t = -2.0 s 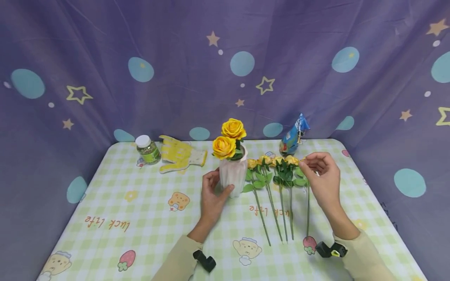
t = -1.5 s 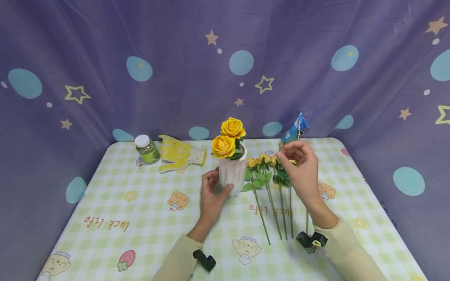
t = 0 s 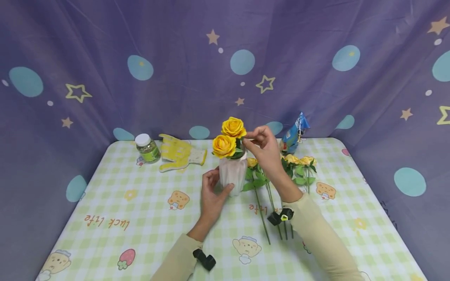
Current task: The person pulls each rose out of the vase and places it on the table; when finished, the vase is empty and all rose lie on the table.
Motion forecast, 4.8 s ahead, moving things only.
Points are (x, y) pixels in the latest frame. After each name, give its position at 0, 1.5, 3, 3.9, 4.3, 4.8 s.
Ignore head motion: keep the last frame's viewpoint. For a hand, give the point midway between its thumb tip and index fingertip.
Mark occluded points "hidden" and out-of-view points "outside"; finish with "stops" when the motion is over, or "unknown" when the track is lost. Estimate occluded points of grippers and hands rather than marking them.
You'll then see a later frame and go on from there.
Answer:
yellow rose: (234, 130) (237, 129) (265, 121) (293, 114) (302, 112) (317, 113)
right hand: (244, 139) (240, 137) (268, 115) (300, 103) (313, 99) (333, 95)

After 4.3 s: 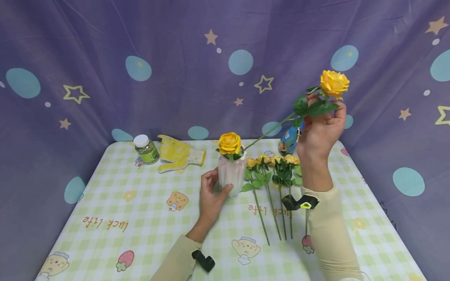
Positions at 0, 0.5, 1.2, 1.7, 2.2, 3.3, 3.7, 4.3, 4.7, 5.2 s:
yellow rose: (301, 112) (316, 114) (320, 126) (314, 141) (321, 162) (325, 182) (322, 187) stops
right hand: (312, 100) (331, 95) (333, 111) (327, 123) (329, 143) (325, 165) (321, 171) (325, 170) (335, 167) (344, 161)

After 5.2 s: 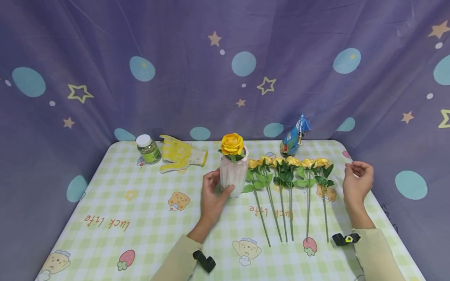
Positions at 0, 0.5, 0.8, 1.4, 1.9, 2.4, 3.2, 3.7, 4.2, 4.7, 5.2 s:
yellow rose: (233, 148) (233, 148) (233, 148) (233, 148) (233, 148) (233, 148) (233, 148) (233, 148) (233, 148) (234, 150) (245, 146)
right hand: (346, 163) (346, 158) (342, 155) (333, 153) (321, 152) (299, 152) (259, 159) (243, 156) (234, 150) (236, 146) (243, 138)

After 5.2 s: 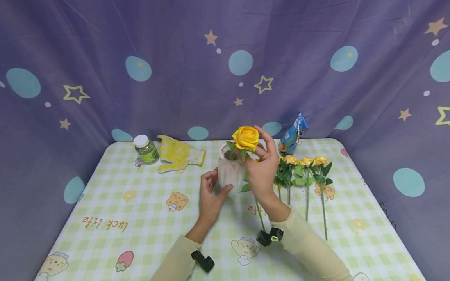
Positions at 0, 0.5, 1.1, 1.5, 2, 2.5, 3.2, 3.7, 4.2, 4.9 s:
yellow rose: (243, 145) (261, 137) (276, 134) (288, 130) (302, 127) (319, 125) (326, 136) (330, 151) (342, 164) (348, 180)
right hand: (241, 137) (261, 127) (281, 122) (296, 116) (318, 110) (343, 105) (342, 123) (339, 130) (343, 144) (342, 161)

